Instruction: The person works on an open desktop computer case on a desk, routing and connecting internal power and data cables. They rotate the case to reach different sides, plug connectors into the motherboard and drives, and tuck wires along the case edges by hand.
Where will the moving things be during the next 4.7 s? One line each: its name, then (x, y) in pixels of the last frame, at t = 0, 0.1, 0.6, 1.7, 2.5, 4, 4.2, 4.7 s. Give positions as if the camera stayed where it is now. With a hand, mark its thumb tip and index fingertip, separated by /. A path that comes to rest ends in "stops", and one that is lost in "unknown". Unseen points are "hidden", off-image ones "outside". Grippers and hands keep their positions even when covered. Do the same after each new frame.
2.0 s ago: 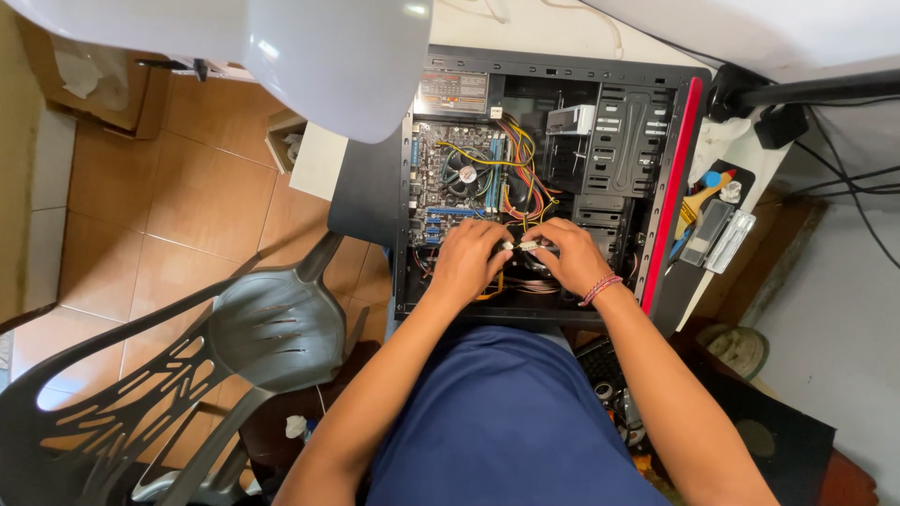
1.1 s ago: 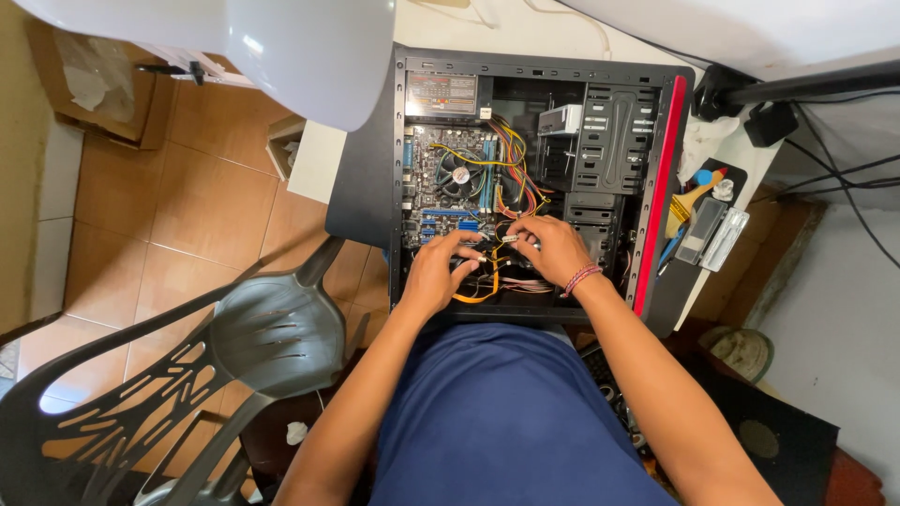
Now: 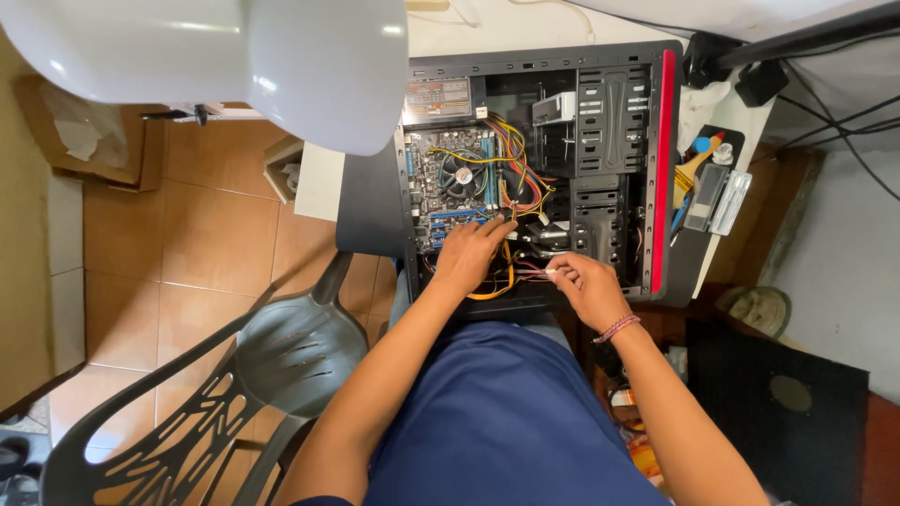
white plug on thin red and black wires: (550, 273) (543, 286) (544, 266) (488, 287) (514, 261) (502, 233) (494, 231) (481, 220)
white Molex power connector with yellow and black wires: (513, 236) (513, 236) (513, 236) (513, 236) (489, 238) (470, 235) stops
bundle of black and multicolored thin cables: (498, 253) (495, 244) (478, 243) (476, 242) (472, 240) (458, 254) (459, 250) (458, 244)
left hand: (486, 251)/(510, 220) (486, 249)/(502, 217) (478, 245)/(485, 230) (477, 249)/(486, 227) (491, 242)/(487, 241) (481, 283)/(478, 245) (477, 270)/(476, 241) (463, 261)/(466, 244)
right hand: (552, 274)/(553, 268) (544, 285)/(544, 279) (546, 265)/(550, 258) (486, 292)/(491, 287) (514, 262)/(516, 253) (495, 238)/(500, 228) (494, 237)/(489, 225) (481, 226)/(474, 218)

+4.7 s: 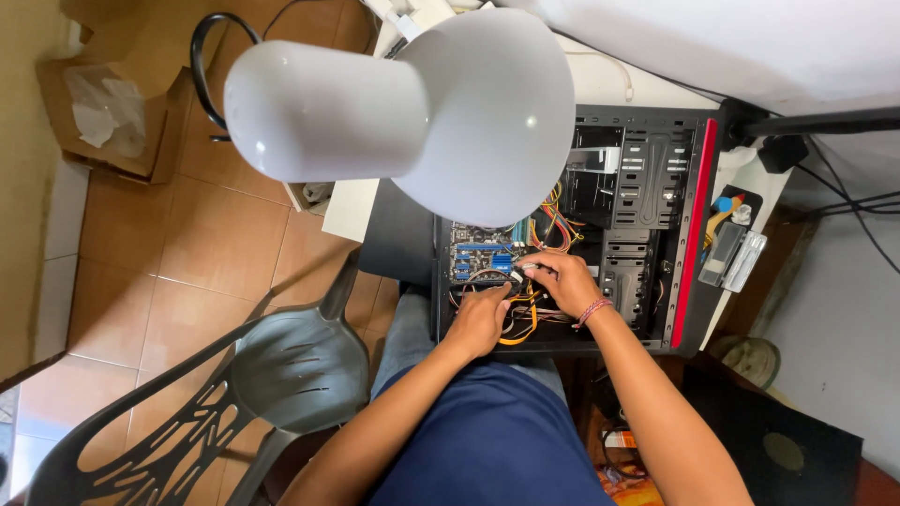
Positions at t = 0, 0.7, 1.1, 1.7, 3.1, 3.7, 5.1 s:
white plug on thin red and black wires: (529, 267) (535, 279) (530, 280) (536, 282) (536, 280) (539, 278) (496, 277)
bundle of black and multicolored thin cables: (501, 287) (504, 294) (501, 303) stops
left hand: (505, 304)/(507, 287) (500, 308)/(502, 293) (502, 315)/(493, 310) (502, 320)/(480, 285) (509, 331)/(487, 308) (528, 340)/(493, 308) (526, 335)/(490, 303)
right hand: (528, 273)/(521, 264) (534, 286)/(527, 272) (528, 286)/(523, 274) (532, 287)/(529, 272) (534, 282)/(540, 278) (537, 282)/(536, 271) (500, 282)/(494, 269)

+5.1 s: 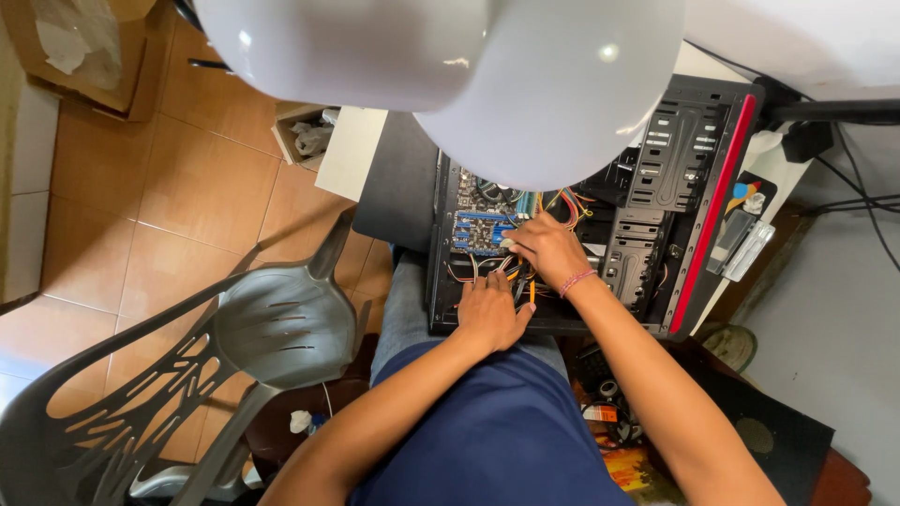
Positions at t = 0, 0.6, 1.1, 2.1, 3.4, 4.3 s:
white plug on thin red and black wires: (508, 243) (512, 238) (534, 244) (562, 254) (551, 256) (593, 248)
bundle of black and multicolored thin cables: (509, 271) (508, 272) (511, 275) (521, 263) (513, 268) (537, 256)
left hand: (532, 307)/(497, 270) (519, 305)/(495, 271) (514, 293)/(509, 277) (524, 274)/(515, 264) (523, 273)/(519, 276) (544, 267)/(550, 241)
right hand: (512, 249)/(506, 235) (515, 242)/(519, 239) (538, 250)/(538, 238) (560, 260)/(559, 241) (528, 289)/(531, 274) (579, 248)/(583, 233)

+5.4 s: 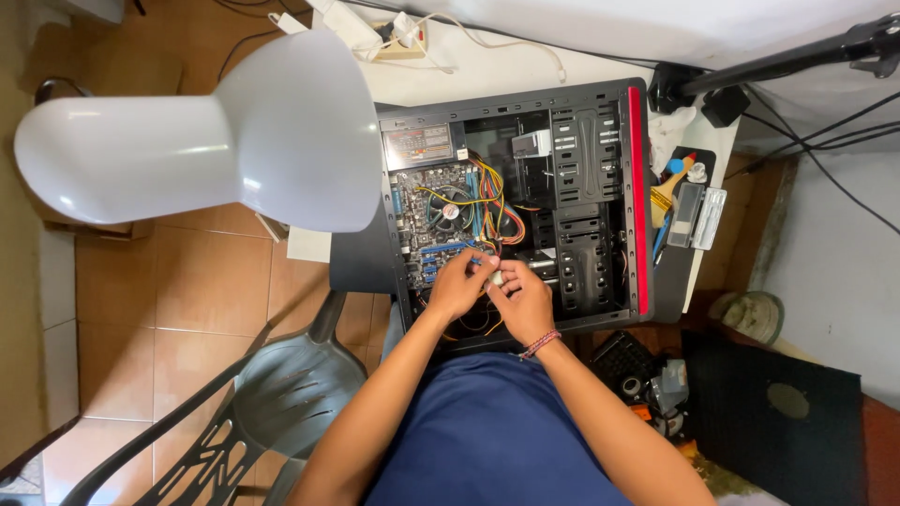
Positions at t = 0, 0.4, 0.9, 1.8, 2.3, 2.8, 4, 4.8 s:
white Molex power connector with yellow and black wires: (488, 261) (491, 260) (487, 266) (496, 273) (497, 274) (490, 272) (503, 273) (491, 280)
white Molex power connector at the end of yellow and red wires: (496, 278) (498, 274) (514, 266) (524, 263) (544, 242) (533, 253) stops
left hand: (496, 262)/(489, 263) (497, 258)/(491, 255) (496, 269)/(492, 257) (492, 278)/(491, 266) (493, 276)/(490, 270) (480, 276)/(484, 265) (502, 273)/(496, 268) (488, 285)/(485, 270)
right hand: (487, 285)/(498, 268) (499, 285)/(498, 257) (509, 274)/(519, 252) (521, 274)/(529, 252) (547, 252)/(544, 231) (533, 266)/(533, 244) (538, 250)/(534, 239) (536, 255)/(535, 246)

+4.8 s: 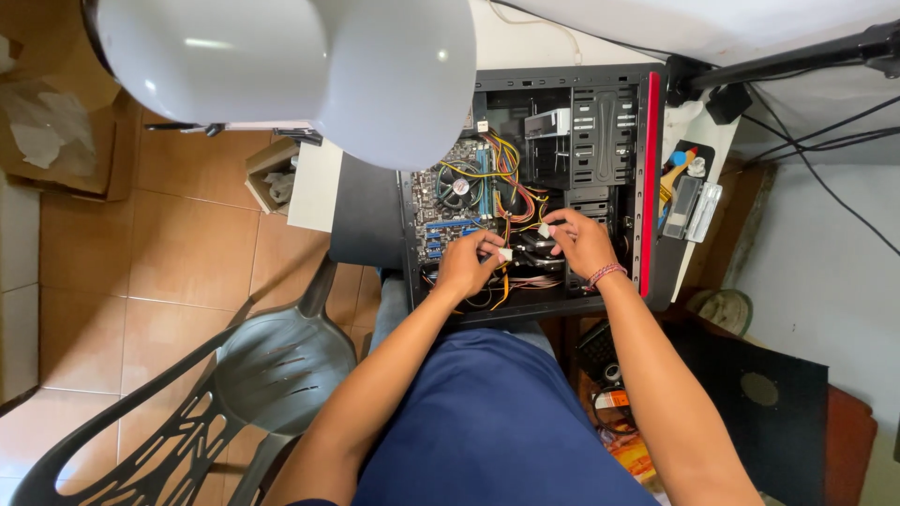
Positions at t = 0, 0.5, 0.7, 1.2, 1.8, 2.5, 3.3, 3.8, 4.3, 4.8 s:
white plug on thin red and black wires: hidden hidden hidden hidden (563, 265) (528, 263) (556, 270) (547, 267) (548, 258) (532, 261)
left hand: (501, 258)/(499, 244) (491, 256)/(491, 245) (487, 260)/(487, 245) (485, 261)/(485, 250) (481, 256)/(480, 248) (497, 264)/(485, 259) (476, 270)/(475, 246) (480, 281)/(465, 246) (477, 278)/(479, 239) (490, 280)/(494, 257)
right hand: (550, 230)/(548, 222) (545, 234)/(545, 226) (557, 235)/(552, 229) (549, 278)/(554, 263) (558, 272)/(563, 262) (523, 270)/(525, 263) (552, 274)/(553, 267) (543, 272)/(544, 267) (543, 262)/(545, 254) (524, 265)/(516, 243)

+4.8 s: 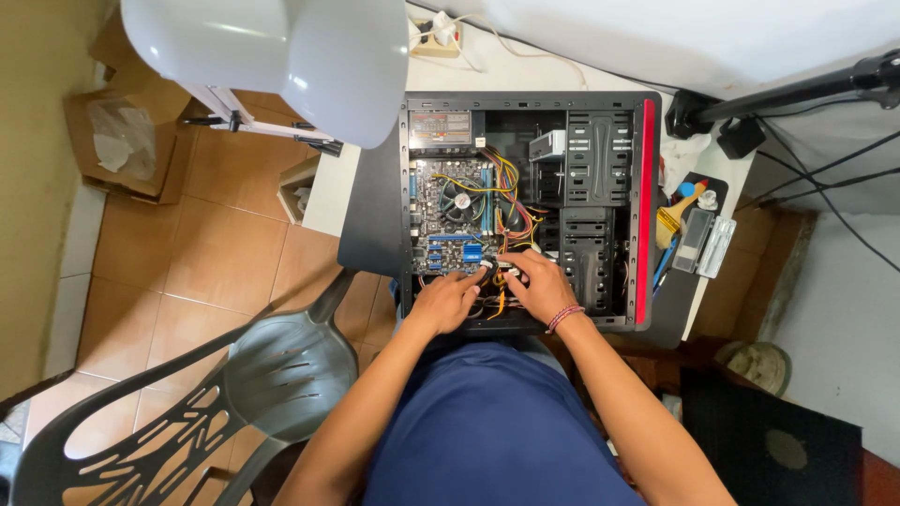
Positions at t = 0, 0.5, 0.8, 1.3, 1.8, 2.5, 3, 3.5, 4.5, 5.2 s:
white plug on thin red and black wires: (513, 273) (516, 267) (512, 267) (518, 261) (491, 263) (512, 283) (522, 293) (513, 291) (500, 292) hidden
left hand: (475, 291)/(482, 270) (471, 295)/(476, 277) (472, 296)/(477, 275) (474, 301)/(475, 277) (476, 282)/(469, 248) (508, 292)/(508, 284) (505, 296)/(501, 292) (505, 295)/(497, 288) (491, 296)/(488, 284) (502, 280)/(497, 273)
right hand: (506, 277)/(499, 254) (511, 272)/(510, 261) (506, 273)/(508, 261) (513, 267)/(516, 255) (482, 270)/(481, 252) (513, 292)/(511, 277) (522, 297)/(519, 285) (516, 295)/(513, 281) (500, 294)/(501, 284) (528, 290)/(528, 276)

